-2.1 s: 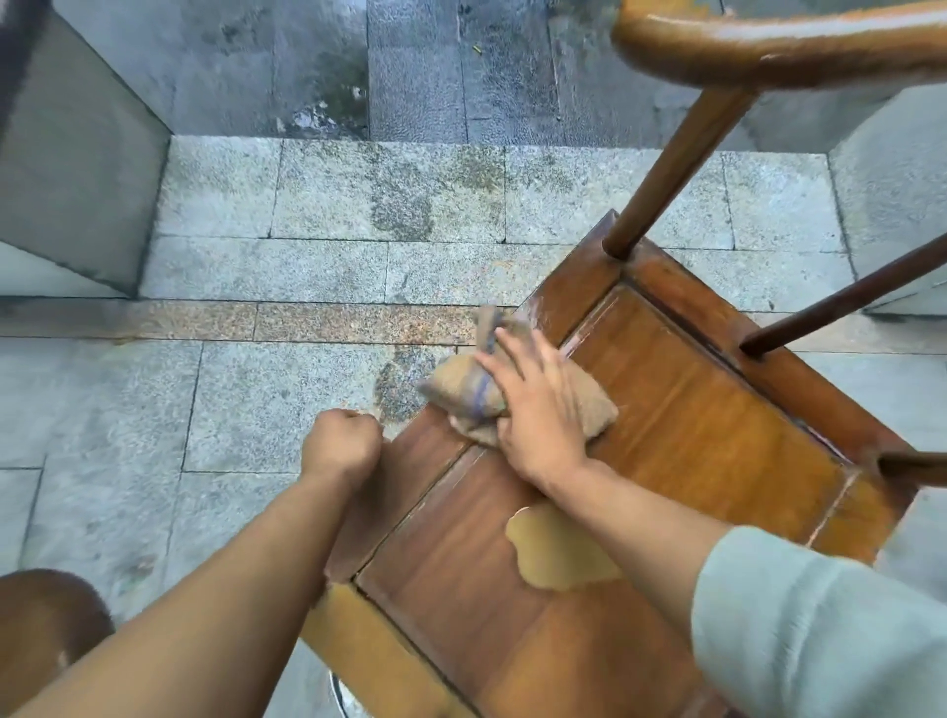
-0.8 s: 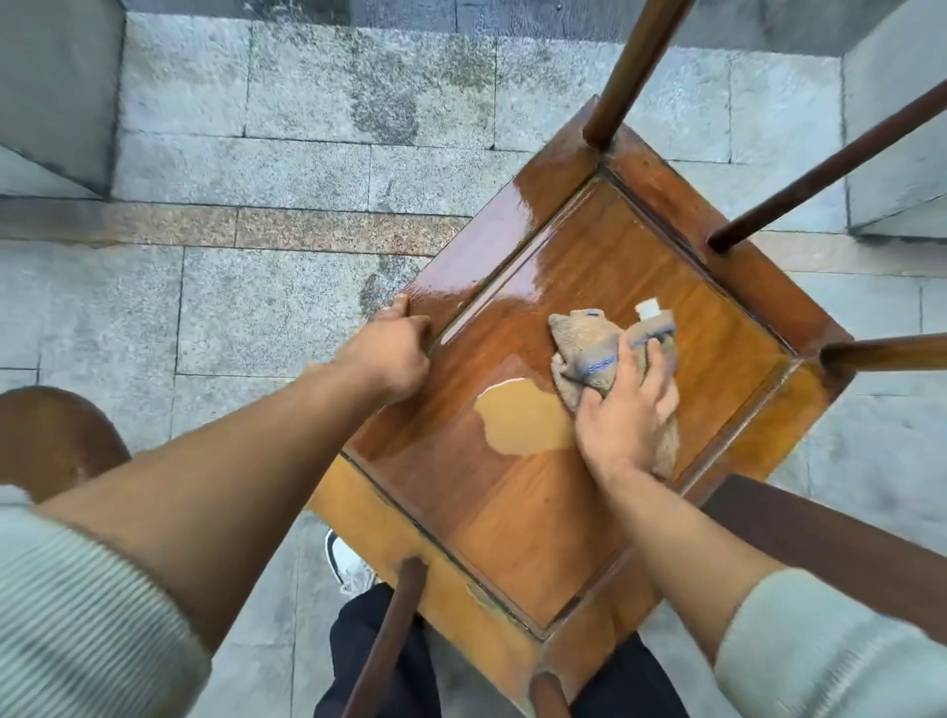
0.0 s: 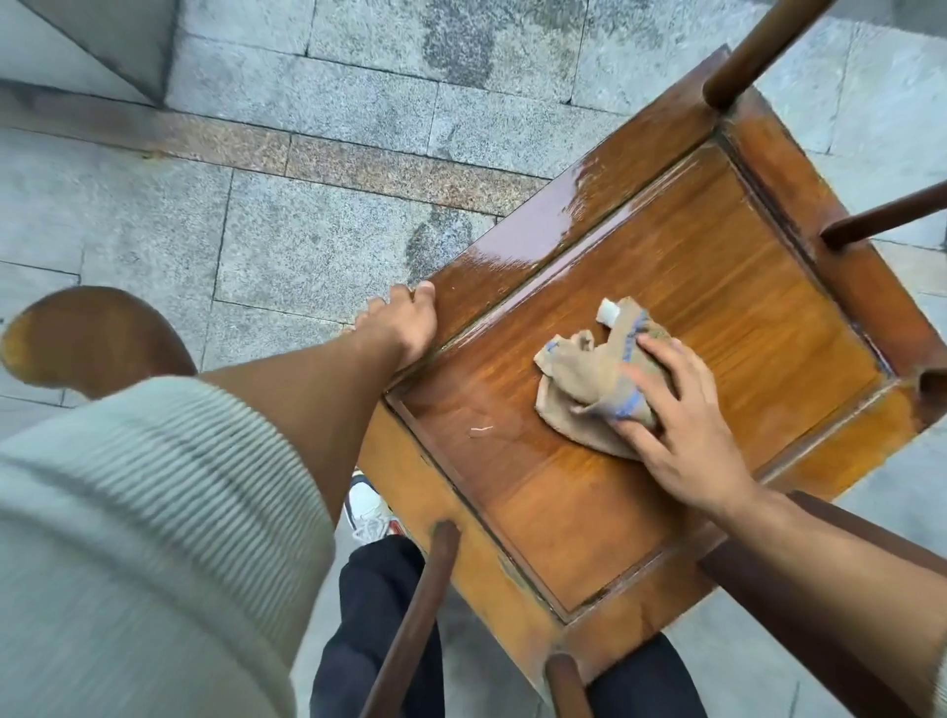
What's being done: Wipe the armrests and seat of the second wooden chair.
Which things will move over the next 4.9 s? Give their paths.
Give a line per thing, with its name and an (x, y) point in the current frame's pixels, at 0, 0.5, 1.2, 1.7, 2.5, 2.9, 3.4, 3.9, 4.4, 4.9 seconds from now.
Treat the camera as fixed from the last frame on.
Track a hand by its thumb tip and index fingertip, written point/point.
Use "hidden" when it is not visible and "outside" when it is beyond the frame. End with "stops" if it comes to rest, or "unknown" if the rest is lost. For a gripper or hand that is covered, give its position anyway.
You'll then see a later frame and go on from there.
beige cloth with blue stripe: (599, 379) (404, 339) (515, 430) (611, 426) (619, 497) (879, 417) (701, 479) (656, 603) (520, 552) (422, 416)
left hand: (424, 283)/(396, 293) (344, 108)/(330, 164) (445, 318)/(408, 358) (461, 321)/(421, 346) (558, 450)/(573, 370) (561, 441)/(584, 369) (513, 455)/(550, 379) (494, 474)/(534, 389) (430, 411)/(428, 340) (358, 283)/(329, 284)
right hand: (616, 406)/(622, 356) (376, 389)/(358, 333) (556, 461)/(525, 424) (592, 471)/(637, 429) (617, 511)/(663, 473) (903, 418)/(939, 416) (706, 485)/(706, 439) (636, 605)/(697, 622) (520, 552)/(561, 552) (410, 450)/(389, 398)

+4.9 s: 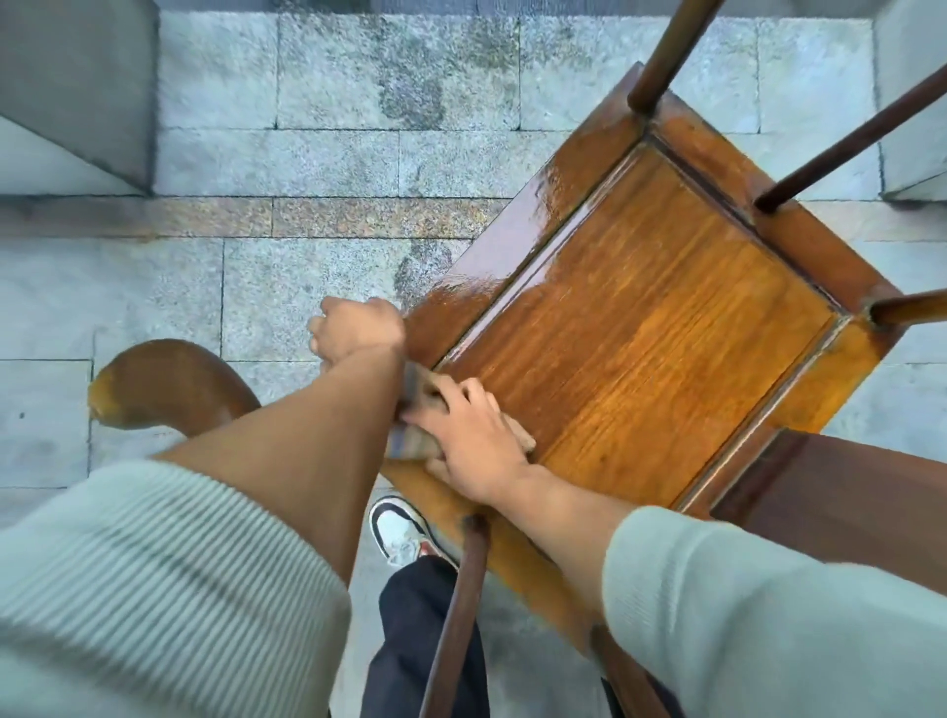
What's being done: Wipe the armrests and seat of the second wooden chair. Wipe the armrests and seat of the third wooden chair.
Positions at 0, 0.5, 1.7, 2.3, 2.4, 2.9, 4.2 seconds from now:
beige cloth with blue stripe: (436, 419) (477, 453) (24, 262) hidden hidden hidden outside
left hand: (361, 310)/(335, 317) (431, 353)/(411, 331) unknown
right hand: (431, 451)/(404, 408) (422, 489)/(411, 449) unknown

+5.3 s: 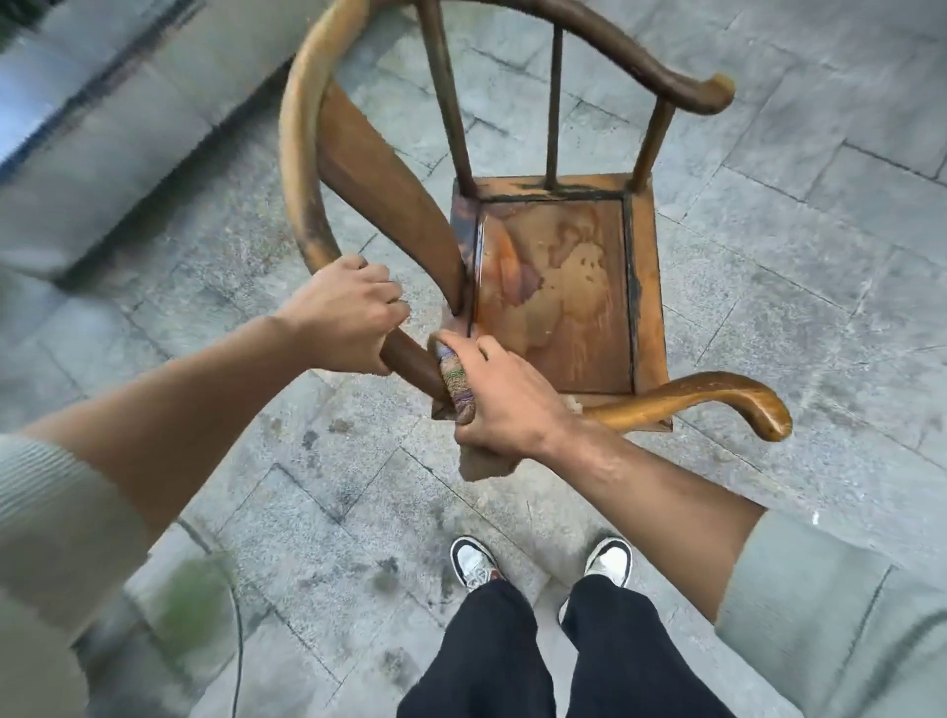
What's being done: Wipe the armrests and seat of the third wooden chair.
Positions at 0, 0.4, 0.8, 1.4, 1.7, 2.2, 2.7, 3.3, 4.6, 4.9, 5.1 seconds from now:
beige cloth with blue stripe: (471, 407) (330, 301) (279, 136) (375, 7) outside (546, 3) (653, 56) (684, 71) (472, 193) (479, 223) (474, 227)
left hand: (388, 369)/(374, 333) (291, 193)/(319, 192) (333, 39)/(373, 31) outside/(501, 4) (520, 12)/(538, 25) (647, 8)/(654, 48) (691, 101)/(705, 134) (710, 91)/(719, 106) (632, 221)/(626, 209) (604, 251)/(599, 258) (614, 262)/(619, 284)
right hand: (460, 432)/(442, 331) (320, 316)/(339, 220) (274, 101)/(328, 59) outside outside outside/(613, 32) (675, 64)/(700, 92) (714, 72)/(745, 100) (448, 210)/(434, 207) (497, 224)/(449, 235) (501, 231)/(466, 236)

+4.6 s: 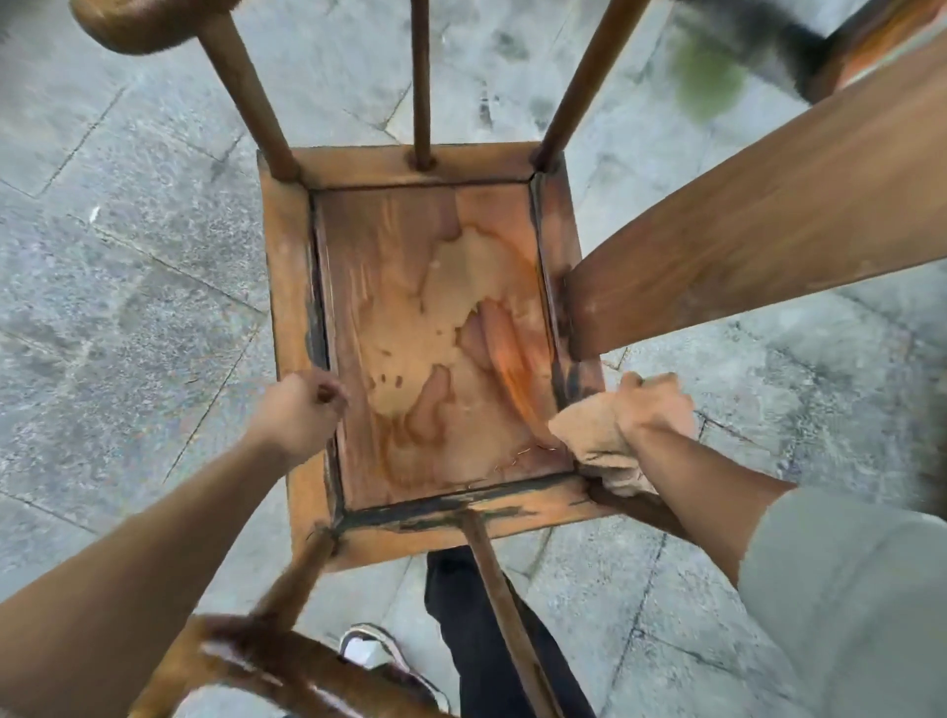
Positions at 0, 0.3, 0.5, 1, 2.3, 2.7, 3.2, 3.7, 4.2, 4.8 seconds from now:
beige cloth with blue stripe: (604, 437) (573, 411) (578, 404) (436, 341) (454, 158) (393, 196) (353, 201) (297, 204) (423, 221) (415, 292)
left hand: (333, 399)/(345, 410) (373, 372)/(379, 361) (355, 367)/(344, 336) (328, 283)/(323, 263) (345, 196)/(346, 189) (277, 226)/(279, 210) (228, 256)/(232, 237) (186, 296)/(192, 274) (233, 335)/(254, 307) (302, 293)/(305, 288)
right hand: (639, 375)/(659, 393) (545, 414)/(612, 382) (536, 405)/(584, 392) (421, 376)/(431, 326) (437, 164)/(453, 144) (395, 213)/(372, 161) (360, 212)/(326, 178) (294, 214)/(284, 173) (424, 241)/(420, 200) (423, 319)/(397, 273)

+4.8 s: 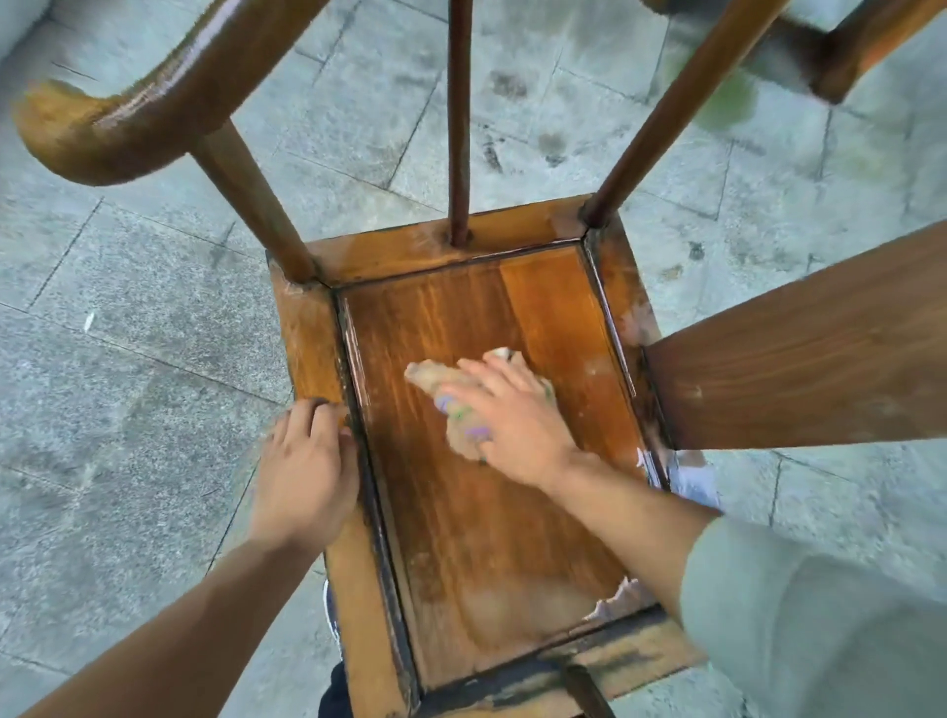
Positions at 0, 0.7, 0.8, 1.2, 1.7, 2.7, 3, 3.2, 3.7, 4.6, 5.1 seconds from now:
beige cloth with blue stripe: (471, 400) (467, 574) (557, 485) (431, 626) (363, 520) (356, 592) (463, 667) (463, 651) (500, 714) (596, 576) (638, 652)
left hand: (341, 435)/(340, 421) (306, 534)/(310, 501) (321, 555)/(321, 513) (333, 633)/(341, 563) outside outside outside outside outside (495, 608)/(482, 473) (489, 610)/(479, 467)
right hand: (484, 431)/(446, 380) (495, 600)/(428, 569) (570, 521)/(552, 453) (440, 689)/(378, 654) (362, 563)/(326, 509) (361, 650)/(309, 617) (504, 695)/(438, 684) outside/(436, 691) outside (605, 618)/(594, 544) (623, 662)/(642, 613)

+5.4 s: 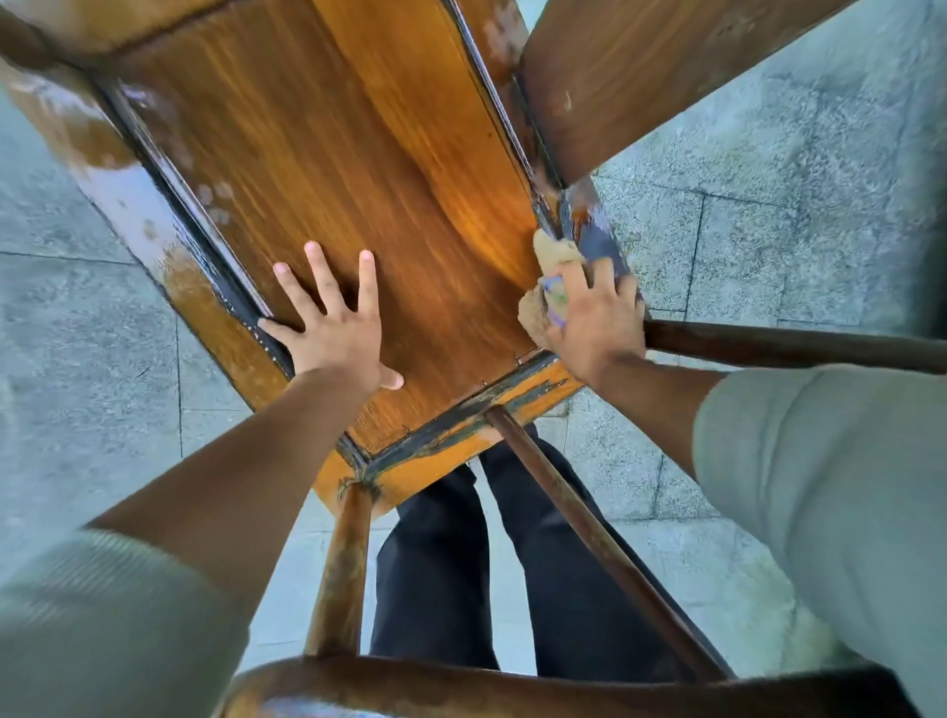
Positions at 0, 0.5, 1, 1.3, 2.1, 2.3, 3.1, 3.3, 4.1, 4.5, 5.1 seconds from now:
beige cloth with blue stripe: (555, 289) (566, 220) (539, 234) (592, 231) outside (502, 37) outside (393, 30) (206, 67) (147, 136) (347, 297)
left hand: (410, 377)/(358, 249) (418, 243)/(364, 188) (414, 247)/(362, 189) (416, 246)/(365, 188) (343, 151)/(299, 87) (358, 165)/(310, 87) (255, 212)/(180, 155) (235, 240)/(173, 188) (227, 309)/(158, 242) (219, 332)/(167, 270) (287, 405)/(237, 350)
right hand: (553, 332)/(570, 282) (563, 243)/(604, 196) (546, 258)/(557, 209) (608, 202)/(649, 197) (433, 3)/outside outside outside (373, 21)/outside (165, 33)/outside (148, 156)/(108, 126) (344, 289)/(342, 249)

